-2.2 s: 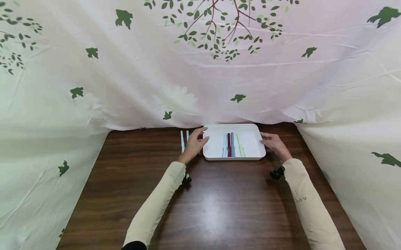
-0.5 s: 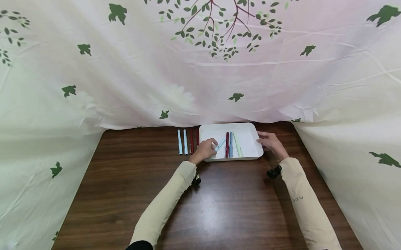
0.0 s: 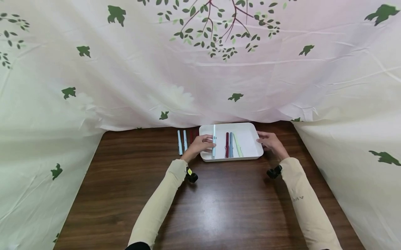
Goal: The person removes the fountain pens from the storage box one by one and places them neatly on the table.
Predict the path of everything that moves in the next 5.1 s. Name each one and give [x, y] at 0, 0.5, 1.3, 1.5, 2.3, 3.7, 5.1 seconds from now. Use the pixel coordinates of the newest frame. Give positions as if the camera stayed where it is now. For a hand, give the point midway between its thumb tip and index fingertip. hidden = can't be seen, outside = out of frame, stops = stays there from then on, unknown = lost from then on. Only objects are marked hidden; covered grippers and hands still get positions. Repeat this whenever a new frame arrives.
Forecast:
light blue fountain pen: [214, 140] [211, 137] [199, 136] [194, 138] [176, 141] [172, 143] hidden
left hand: [219, 143] [215, 138] [203, 137] [198, 138] [179, 141] [174, 144] [187, 131]

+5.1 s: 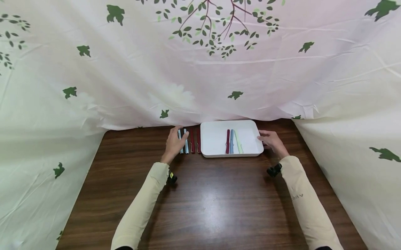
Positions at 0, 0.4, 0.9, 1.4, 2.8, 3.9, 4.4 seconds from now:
pale green fountain pen: [238, 142] [238, 142] [238, 142] [238, 142] [241, 142] [228, 142] [222, 141]
left hand: [188, 129] [193, 129] [212, 135] [224, 140] [239, 154] [228, 148] [220, 145]

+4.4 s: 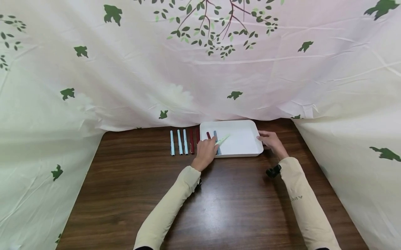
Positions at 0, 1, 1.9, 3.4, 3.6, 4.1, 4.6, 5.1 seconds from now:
pale green fountain pen: [221, 142] [216, 132] [214, 134] [187, 136] [183, 136] [176, 138] [167, 139] [167, 143]
left hand: [220, 145] [217, 141] [215, 139] [189, 138] [185, 139] [178, 140] [169, 141] [168, 145]

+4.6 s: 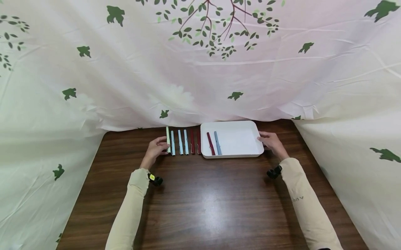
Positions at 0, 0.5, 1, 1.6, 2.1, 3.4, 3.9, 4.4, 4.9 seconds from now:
left hand: [170, 142] [169, 145] [169, 145] [168, 147] [164, 141] [200, 134] [213, 137] [218, 147] [217, 148]

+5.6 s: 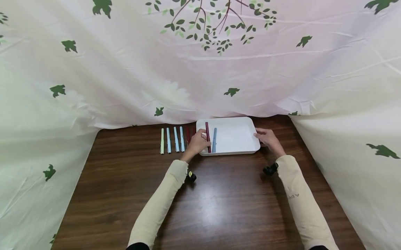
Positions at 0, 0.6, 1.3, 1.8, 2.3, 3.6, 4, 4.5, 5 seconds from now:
dark red fountain pen: [208, 138] [207, 135] [194, 131] [181, 132] [168, 136] [156, 142] stops
left hand: [212, 139] [212, 135] [199, 129] [184, 129] [171, 133] [157, 141] [157, 140] [155, 138] [160, 132]

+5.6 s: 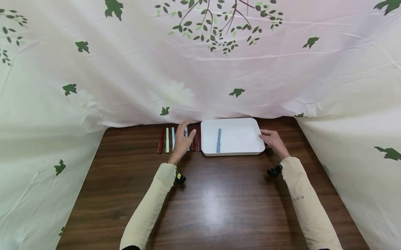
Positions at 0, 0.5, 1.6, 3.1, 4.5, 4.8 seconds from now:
left hand: [196, 125] [217, 131] [223, 147] [221, 143] [222, 146] [220, 148]

